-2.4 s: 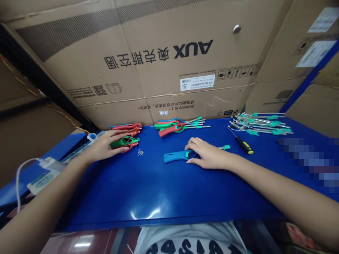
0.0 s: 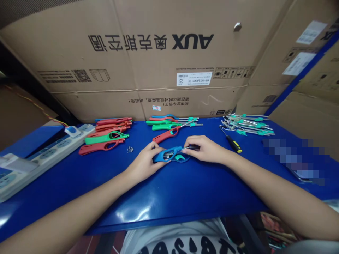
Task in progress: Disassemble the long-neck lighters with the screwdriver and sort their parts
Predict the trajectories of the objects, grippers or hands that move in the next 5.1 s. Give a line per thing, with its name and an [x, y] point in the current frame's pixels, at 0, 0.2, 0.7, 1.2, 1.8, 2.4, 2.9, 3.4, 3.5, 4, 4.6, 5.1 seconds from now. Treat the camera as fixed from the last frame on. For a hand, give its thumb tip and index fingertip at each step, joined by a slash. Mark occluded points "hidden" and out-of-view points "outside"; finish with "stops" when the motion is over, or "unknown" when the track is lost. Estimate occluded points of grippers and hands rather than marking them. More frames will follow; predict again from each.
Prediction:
blue lighter body: [168, 155] [167, 155] [170, 154] [158, 146] [164, 144] [168, 154] [167, 151] [175, 157] [172, 159] [125, 123] [113, 124] [107, 127]
red lighter body: [165, 135] [165, 135] [165, 135] [165, 135] [165, 135] [165, 135] [165, 135] [165, 135] [165, 135] [164, 137] [169, 159] [171, 166]
metal lighter neck assembly with teal slider: hidden hidden [193, 147] [199, 134] [181, 152] [184, 157] [234, 114] [248, 119] hidden hidden hidden hidden
left hand: [169, 160]/[169, 153] [167, 159]/[169, 154] [168, 157]/[168, 154] [159, 149]/[158, 152] [175, 152]/[168, 164] [170, 160]/[172, 153] [166, 158]/[170, 147] [174, 163]/[176, 154] [169, 165]/[173, 156] [131, 133]/[124, 129] [114, 125]/[111, 121] [174, 172]/[172, 163]
right hand: [183, 150]/[186, 153] [183, 148]/[187, 153] [185, 146]/[188, 151] [195, 133]/[200, 139] [173, 159]/[174, 153] [176, 163]/[176, 156] [229, 117]/[228, 116] [236, 122]/[232, 115] [221, 124]/[214, 114] [178, 132]/[175, 130] [193, 158]/[191, 156] [178, 179]/[181, 161]

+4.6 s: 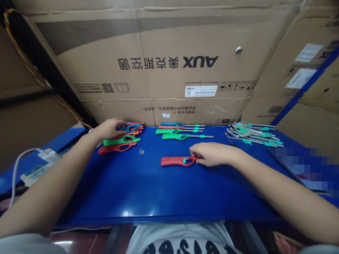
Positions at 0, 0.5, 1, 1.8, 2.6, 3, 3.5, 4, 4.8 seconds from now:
red lighter body: [177, 161] [180, 167] [182, 166] [183, 162] [169, 144] [159, 137] [171, 152] [162, 143] [169, 147]
metal lighter neck assembly with teal slider: hidden hidden hidden hidden [193, 149] [194, 148] [194, 147] [204, 135] [187, 152]
left hand: [130, 129]/[127, 125] [181, 174]/[179, 166] [181, 172]/[178, 167] [180, 168]/[179, 163] [173, 148]/[171, 145] [169, 146]/[164, 143] [173, 154]/[172, 155] [160, 142]/[159, 145] [180, 157]/[179, 155]
right hand: [199, 162]/[197, 160] [185, 181]/[188, 165] [185, 177]/[190, 164] [185, 172]/[189, 160] [189, 149]/[186, 153] [191, 147]/[189, 151] [187, 148]/[189, 150] [200, 134]/[206, 141] [185, 155]/[184, 157]

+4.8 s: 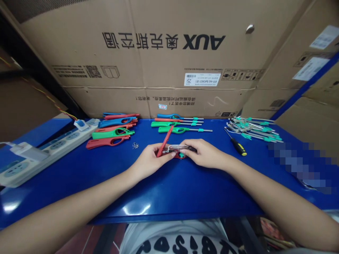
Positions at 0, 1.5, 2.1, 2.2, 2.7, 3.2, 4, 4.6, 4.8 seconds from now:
red lighter body: [165, 143] [173, 153] [164, 160] [155, 154] [116, 122] [109, 128] stops
green lighter body: [172, 130] [172, 130] [173, 132] [175, 138] [175, 156] [176, 158] [177, 160] [178, 157] [177, 153]
left hand: [177, 153]/[176, 151] [171, 158]/[175, 148] [158, 163]/[167, 157] [151, 158]/[158, 154] [114, 125]/[115, 121] [153, 141]/[157, 136] [174, 165]/[177, 159] [175, 162]/[178, 157] [175, 159]/[176, 154]

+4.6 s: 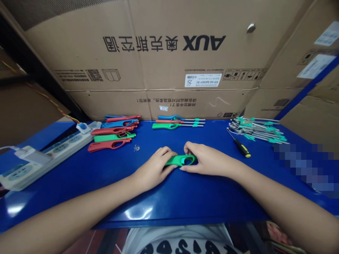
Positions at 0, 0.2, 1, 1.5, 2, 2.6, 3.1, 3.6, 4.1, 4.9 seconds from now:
green lighter body: [180, 160] [178, 156] [171, 143] [167, 141] [168, 149] [164, 140] [174, 153] [168, 147] [175, 156] hidden
green lighter body: [165, 126] [165, 126] [165, 126] [165, 126] [165, 126] [165, 126] [165, 126] [165, 126] [165, 126] [171, 134]
metal lighter neck assembly with teal slider: hidden hidden [194, 147] [196, 148] [198, 143] [184, 151] [184, 160] [221, 127] [248, 120] hidden
left hand: [177, 165]/[179, 160] [176, 162]/[177, 156] [174, 151]/[173, 147] [169, 151]/[167, 146] [169, 153]/[167, 154] [180, 151]/[177, 149] [176, 163]/[179, 153] [171, 162]/[167, 146] [170, 161]/[174, 154] unknown
right hand: [184, 168]/[187, 157] [187, 163]/[192, 158] [188, 150]/[190, 154] [191, 153]/[193, 156] [193, 144]/[196, 149] [176, 157]/[180, 152] [183, 163]/[181, 157] [218, 130]/[219, 127] [238, 122]/[235, 112] [201, 143]/[200, 143]

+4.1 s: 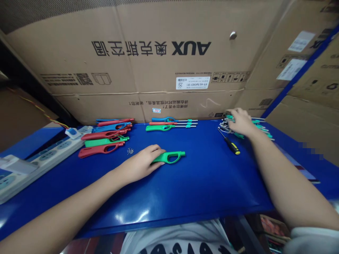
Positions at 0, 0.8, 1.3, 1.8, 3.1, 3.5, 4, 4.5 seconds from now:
green lighter body: [168, 157] hidden hidden hidden [89, 157] stops
green lighter body: [158, 128] [164, 136] [167, 144] [169, 157] [170, 159] [171, 162] [169, 156] [162, 139]
right hand: [228, 122]/[225, 112] [194, 143]/[193, 143] [179, 156]/[182, 148] [189, 161]/[184, 153] [178, 165]/[184, 154] [179, 170]/[185, 159] [179, 160]/[183, 156] [180, 151]/[183, 157]

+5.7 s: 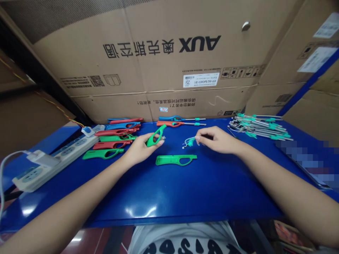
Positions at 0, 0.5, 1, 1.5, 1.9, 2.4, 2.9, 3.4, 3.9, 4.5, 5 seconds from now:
green lighter body: [156, 137] [169, 147] [171, 150] [179, 162] [177, 166] [119, 139] [110, 143] [100, 146] stops
orange long-neck lighter: [169, 123] [169, 123] [169, 123] [169, 123] [169, 123] [173, 129] [171, 155] [174, 160] [176, 160] [177, 161] [178, 162]
metal lighter neck assembly with teal slider: [201, 138] [188, 152] [217, 119] [249, 118] hidden hidden hidden hidden hidden hidden hidden
left hand: [164, 142]/[161, 141] [181, 155]/[180, 152] [172, 157]/[176, 148] [177, 167]/[180, 156] [171, 170]/[180, 161] [119, 145]/[119, 136] [96, 146]/[106, 139] [172, 167]/[177, 156] [176, 164]/[179, 158] [178, 164]/[179, 160] [178, 167]/[180, 160]
right hand: [196, 139]/[199, 144] [179, 157]/[179, 153] [210, 122]/[210, 122] [241, 122]/[235, 114] [196, 135]/[195, 123] [209, 137]/[206, 138] [188, 162]/[185, 147] [182, 169]/[185, 158] [184, 170]/[188, 157] [185, 169]/[190, 157] [186, 171]/[190, 159]

